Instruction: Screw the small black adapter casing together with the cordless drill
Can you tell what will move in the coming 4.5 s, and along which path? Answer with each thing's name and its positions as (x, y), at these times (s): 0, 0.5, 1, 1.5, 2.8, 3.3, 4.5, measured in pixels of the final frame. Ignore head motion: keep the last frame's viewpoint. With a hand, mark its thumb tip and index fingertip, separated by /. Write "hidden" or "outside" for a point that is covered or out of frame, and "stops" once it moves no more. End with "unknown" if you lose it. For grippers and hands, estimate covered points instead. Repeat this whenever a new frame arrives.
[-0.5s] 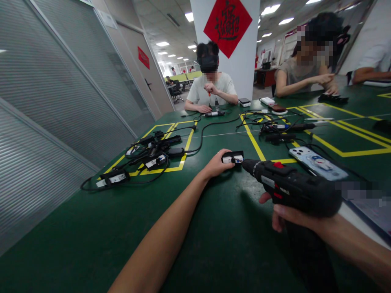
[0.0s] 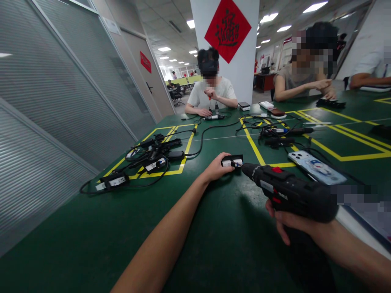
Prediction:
right hand: (270, 215)/(263, 201) (271, 212)/(272, 215) (273, 208)/(267, 179) (272, 208)/(270, 210) (275, 206)/(274, 210) (276, 207)/(274, 210) (276, 212)/(272, 211)

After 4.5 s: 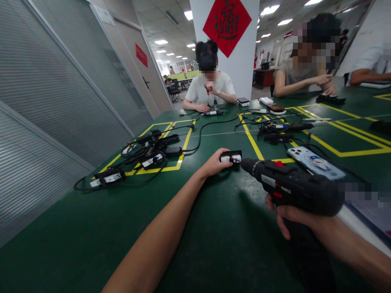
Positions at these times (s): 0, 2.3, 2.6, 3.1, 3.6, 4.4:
right hand: (276, 208)/(271, 207) (275, 204)/(271, 204) (276, 202)/(272, 205) (274, 202)/(269, 173) (273, 202)/(272, 205) (274, 202)/(266, 175)

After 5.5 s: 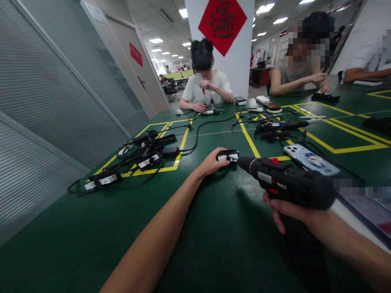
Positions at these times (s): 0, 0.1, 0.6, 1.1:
right hand: (269, 198)/(268, 200) (269, 198)/(268, 200) (268, 201)/(266, 197) (267, 200)/(262, 192)

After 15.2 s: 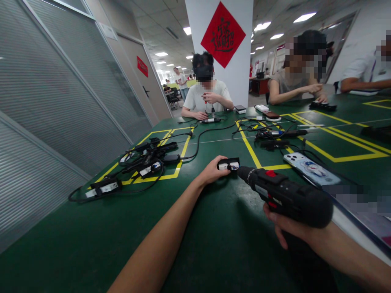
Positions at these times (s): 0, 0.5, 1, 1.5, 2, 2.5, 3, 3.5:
right hand: (271, 212)/(267, 217) (270, 212)/(268, 218) (271, 214)/(267, 219) (270, 212)/(267, 214) (270, 213)/(262, 205) (270, 212)/(263, 204) (271, 213)/(267, 217) (271, 212)/(266, 211)

